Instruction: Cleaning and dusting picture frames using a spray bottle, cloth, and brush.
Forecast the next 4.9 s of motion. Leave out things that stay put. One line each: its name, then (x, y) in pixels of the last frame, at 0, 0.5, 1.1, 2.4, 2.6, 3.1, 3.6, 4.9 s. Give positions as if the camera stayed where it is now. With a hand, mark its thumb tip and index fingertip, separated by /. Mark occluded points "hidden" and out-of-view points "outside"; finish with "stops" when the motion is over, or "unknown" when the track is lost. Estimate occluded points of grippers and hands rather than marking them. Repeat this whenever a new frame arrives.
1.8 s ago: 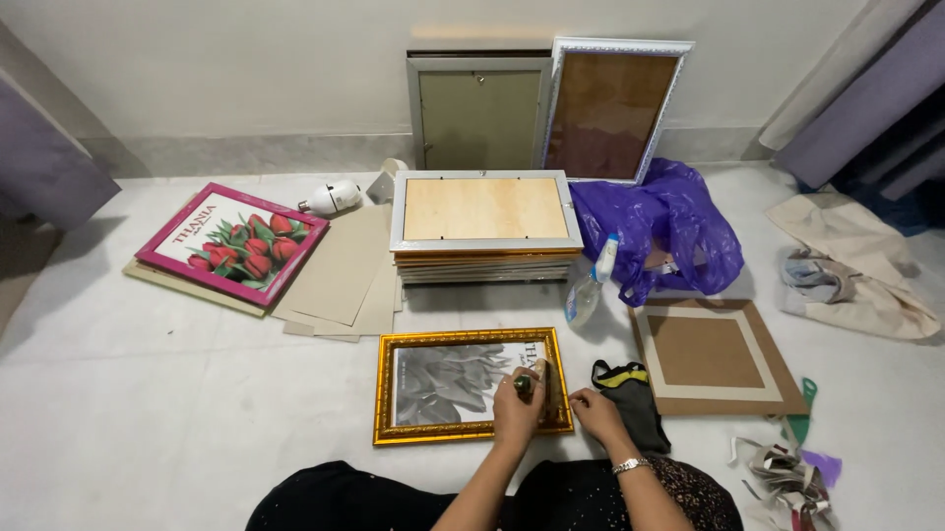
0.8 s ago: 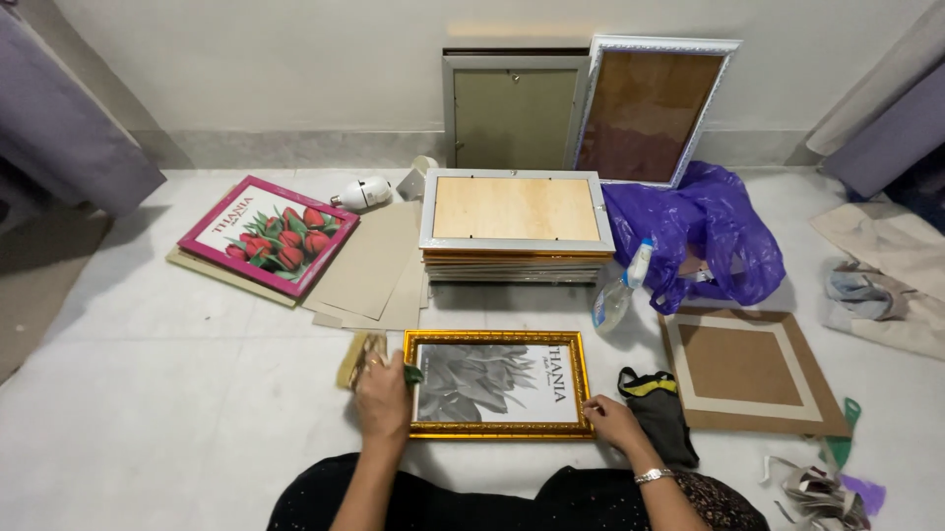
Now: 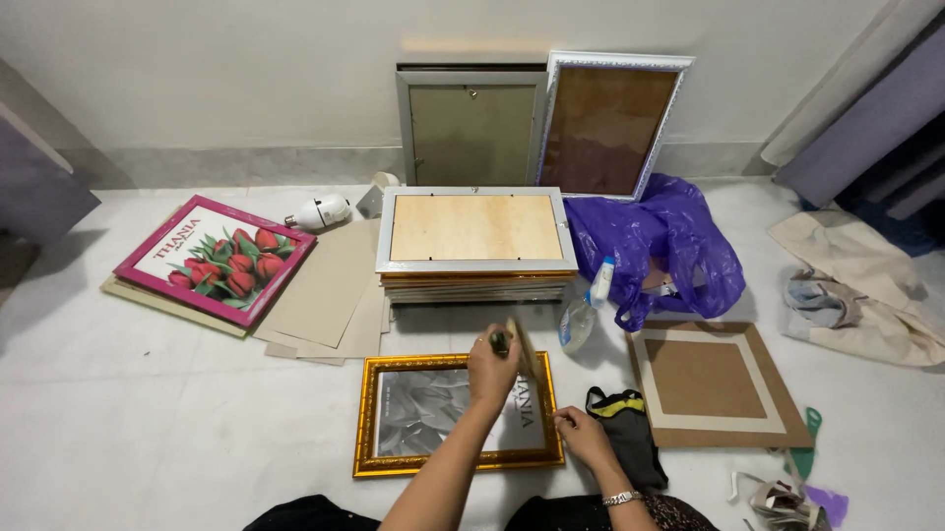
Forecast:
wide wooden paintbrush: (512, 345) (526, 355) (458, 384) (383, 349) (480, 343) (456, 361) (471, 355) (470, 430)
left hand: (514, 342)/(508, 341) (527, 363)/(527, 349) (446, 407)/(470, 383) (383, 345)/(378, 325) (477, 321)/(467, 339) (448, 352)/(441, 359) (482, 345)/(473, 344) (461, 420)/(454, 427)

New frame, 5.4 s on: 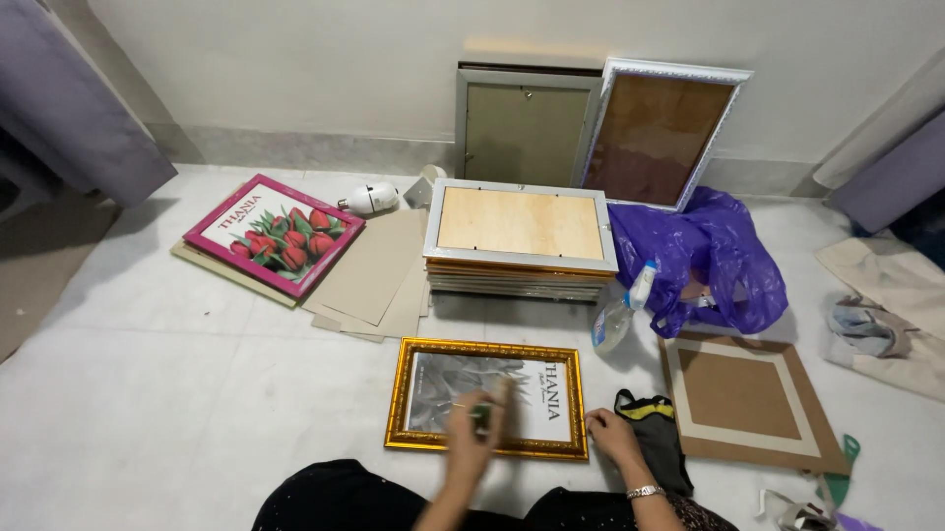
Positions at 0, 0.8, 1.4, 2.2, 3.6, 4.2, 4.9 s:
wide wooden paintbrush: (495, 412) (416, 411) (567, 368) (390, 345) (490, 371) (532, 405) (335, 377)
left hand: (500, 404)/(496, 400) (420, 414)/(416, 402) (563, 370)/(565, 346) (385, 326)/(378, 332) (489, 366)/(487, 344) (537, 389)/(531, 400) (305, 402)/(316, 401)
right hand: (591, 423)/(585, 423) (595, 415)/(589, 415) (607, 409)/(597, 408) (604, 409)/(596, 408) (609, 411)/(600, 410) (603, 410)/(595, 411) (607, 418)/(599, 417)

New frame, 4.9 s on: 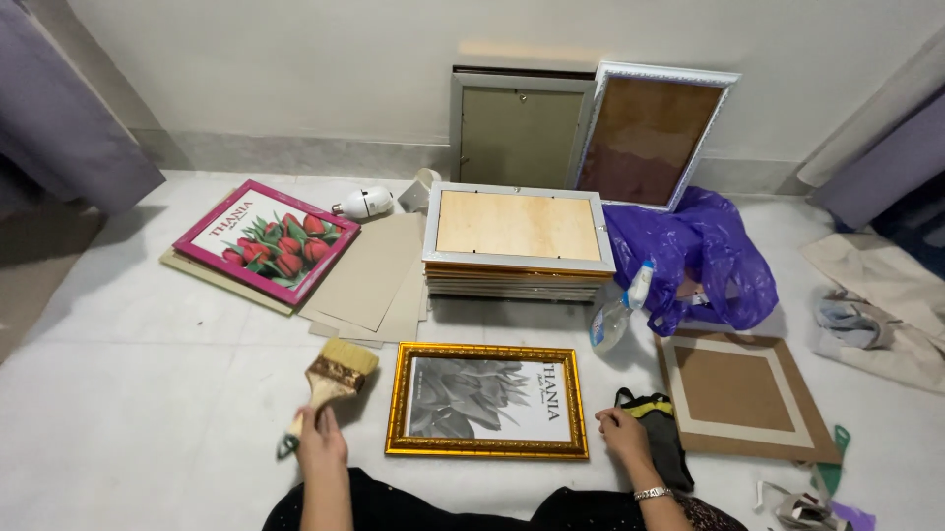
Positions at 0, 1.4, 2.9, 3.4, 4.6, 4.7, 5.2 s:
clear spray bottle: (616, 316) (586, 400) (614, 346) stops
black and yellow cloth: (659, 435) (659, 435) (639, 437) (588, 417) (491, 421) (446, 421) (570, 417)
left hand: (300, 412)/(312, 410) (372, 420)/(379, 419) (396, 434)/(387, 417) (401, 437)/(389, 424) (404, 448)/(346, 415) stops
right hand: (605, 419)/(597, 418) (557, 398)/(562, 399) (617, 429)/(646, 412) (600, 417)/(587, 385) (488, 445)/(476, 433) (445, 441)/(434, 433) (571, 425)/(567, 414)

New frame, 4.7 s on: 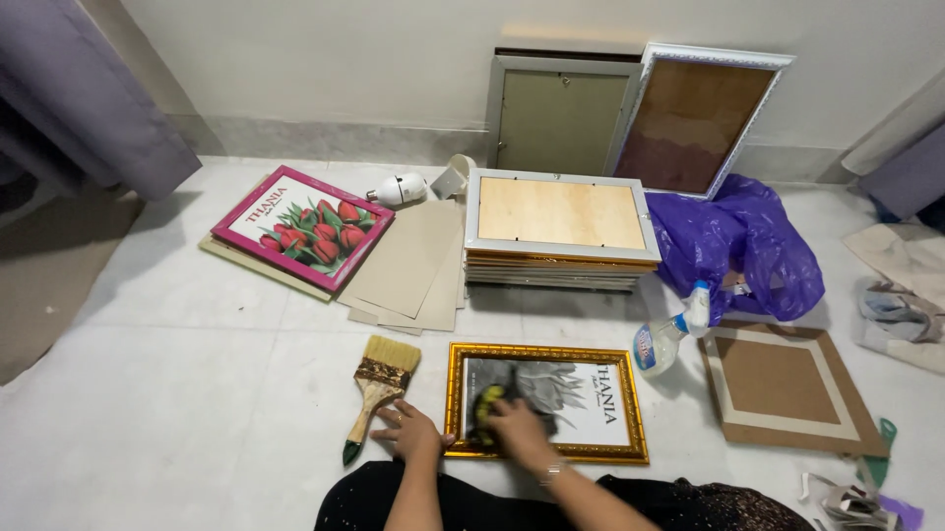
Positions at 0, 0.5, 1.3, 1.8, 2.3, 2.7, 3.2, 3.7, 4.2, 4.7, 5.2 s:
black and yellow cloth: (501, 410) (625, 409) (486, 363) (619, 382) (490, 386) (623, 399) (497, 396) (583, 406) (516, 411) (566, 415) (487, 369)
right hand: (496, 429)/(484, 421) (622, 416)/(617, 405) (475, 371)/(469, 354) (611, 393)/(615, 364) (481, 401)/(474, 375) (608, 402)/(610, 387) (493, 416)/(476, 392) (582, 415)/(569, 406) (514, 424)/(494, 410) (574, 432)/(557, 424) (485, 378)/(472, 373)

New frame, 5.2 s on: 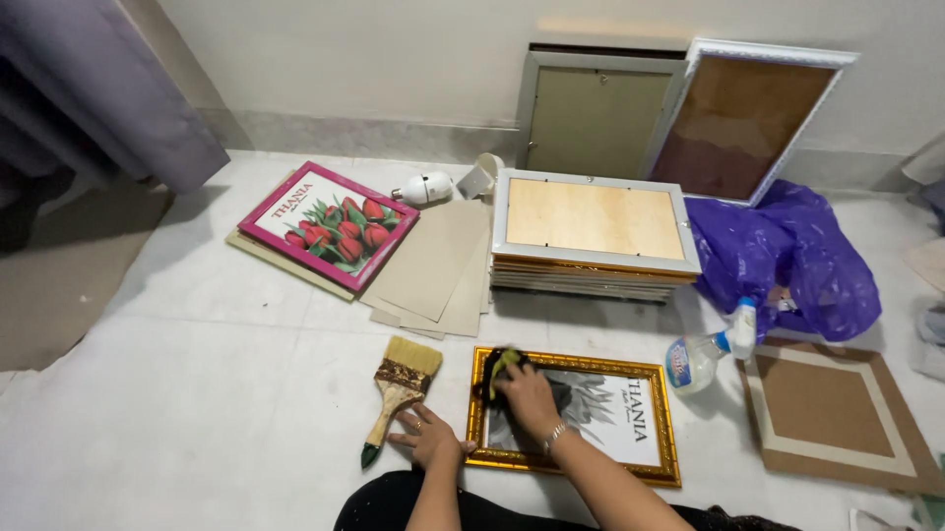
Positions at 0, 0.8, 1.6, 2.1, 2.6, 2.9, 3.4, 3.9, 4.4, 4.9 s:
black and yellow cloth: (511, 381) (514, 382) (549, 401) (572, 441) (582, 393) (611, 445) (610, 404) (629, 400) (644, 456) (634, 404)
right hand: (508, 390)/(494, 383) (511, 396)/(494, 372) (546, 403)/(530, 384) (564, 449)/(560, 433) (581, 390)/(576, 382) (615, 451)/(608, 441) (612, 399)/(609, 392) (635, 387)/(635, 377) (644, 461)/(648, 459) (629, 390)/(640, 394)

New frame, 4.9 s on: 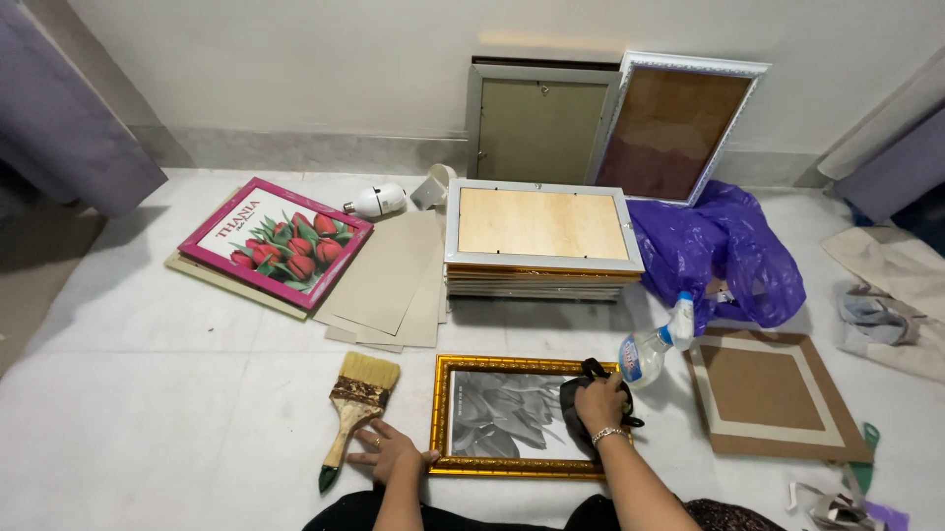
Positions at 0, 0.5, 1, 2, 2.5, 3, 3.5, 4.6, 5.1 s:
black and yellow cloth: (591, 403) (603, 468) (468, 445) (482, 423) (496, 390) (599, 396) (606, 423) (468, 448) (480, 394)
left hand: (436, 454)/(370, 423) (437, 453)/(371, 423) (393, 466)/(372, 424) (435, 456)/(369, 424) stops
right hand: (585, 390)/(595, 392) (604, 460)/(614, 456) (454, 455)/(452, 447) (460, 442)/(455, 433) (474, 393)/(480, 373) (584, 393)/(590, 383) (591, 411)/(605, 410) (454, 445)/(457, 442) (457, 398)/(462, 373)

